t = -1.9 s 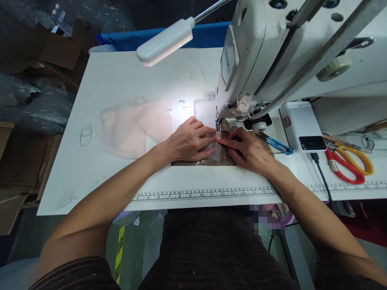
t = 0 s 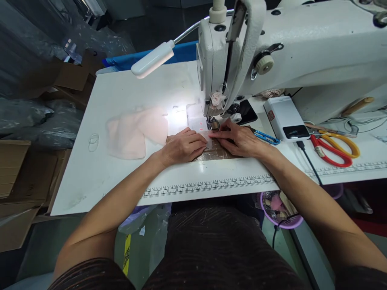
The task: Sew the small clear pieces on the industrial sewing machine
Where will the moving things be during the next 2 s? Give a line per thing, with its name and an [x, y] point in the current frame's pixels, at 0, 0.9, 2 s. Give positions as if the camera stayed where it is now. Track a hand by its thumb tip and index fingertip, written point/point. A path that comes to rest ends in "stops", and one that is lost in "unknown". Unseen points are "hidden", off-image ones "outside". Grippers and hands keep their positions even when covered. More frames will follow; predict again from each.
sheer clear fabric piece: [204, 137] [202, 131] [198, 118]
left hand: [205, 147]/[206, 148] [204, 150]/[207, 140] [203, 142]/[206, 128]
right hand: [220, 140]/[208, 136] [216, 141]/[208, 132] [223, 120]/[226, 131]

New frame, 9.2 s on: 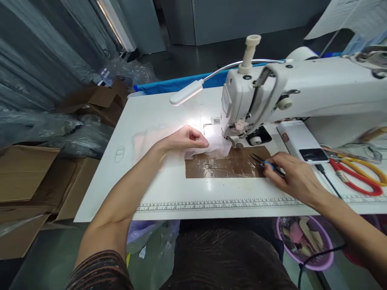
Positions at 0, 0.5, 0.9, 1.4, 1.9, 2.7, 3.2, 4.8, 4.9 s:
blue thread snips: [268, 164] [210, 140] [195, 126] [192, 132] [194, 133] [198, 128] [193, 130] [297, 147] [302, 146]
sheer clear fabric piece: [213, 146] [184, 141] [178, 140] [178, 140] [178, 141] [178, 141] [179, 141] [201, 90] [205, 90]
left hand: [210, 149]/[207, 150] [190, 133]/[185, 136] [183, 131]/[180, 134] [188, 133]/[179, 137] [189, 134]/[173, 136] [183, 134]/[182, 133] [186, 131]/[185, 134] [208, 106]/[207, 105] [203, 106]/[206, 102]
right hand: [266, 164]/[267, 169] [208, 144]/[202, 142] [194, 120]/[191, 133] [189, 130]/[196, 141] [190, 130]/[198, 142] [191, 133]/[201, 138] [194, 126]/[195, 140] [303, 147]/[297, 149] unknown

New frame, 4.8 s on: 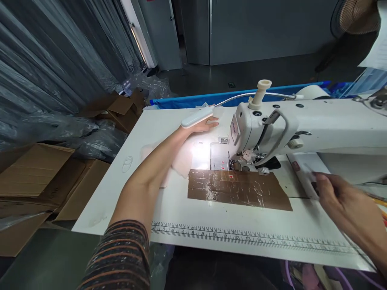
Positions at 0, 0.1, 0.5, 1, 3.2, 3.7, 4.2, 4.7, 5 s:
blue thread snips: [311, 179] [317, 180] [336, 182] [287, 188] hidden hidden hidden [298, 191] [298, 191]
sheer clear fabric piece: hidden hidden hidden hidden hidden [157, 168] [158, 169] [211, 188] [231, 210]
left hand: [217, 125]/[217, 124] [213, 126]/[216, 121] [203, 134]/[212, 130] [197, 141]/[204, 138] [134, 158]/[136, 152] [144, 156]/[147, 157] [154, 158]/[155, 160] [205, 192]/[211, 191] [230, 203]/[245, 188]

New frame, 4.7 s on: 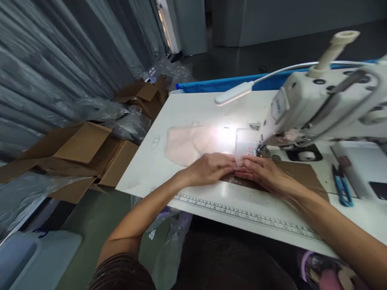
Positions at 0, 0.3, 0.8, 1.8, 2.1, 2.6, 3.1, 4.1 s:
sheer clear fabric piece: [237, 169] [259, 192] [258, 173] [257, 169] [257, 171] [251, 221] [257, 179] [250, 167]
left hand: [232, 171]/[237, 171] [259, 184]/[278, 172] [249, 161]/[247, 156] [244, 142]/[236, 148] [247, 151]/[237, 151] [281, 211]/[283, 198] [247, 170]/[248, 168] [236, 141]/[228, 144]
right hand: [243, 161]/[234, 163] [254, 185]/[246, 187] [266, 161]/[267, 166] [275, 149]/[276, 161] [280, 154]/[282, 164] [247, 202]/[245, 201] [278, 181]/[264, 178] [272, 150]/[272, 158]

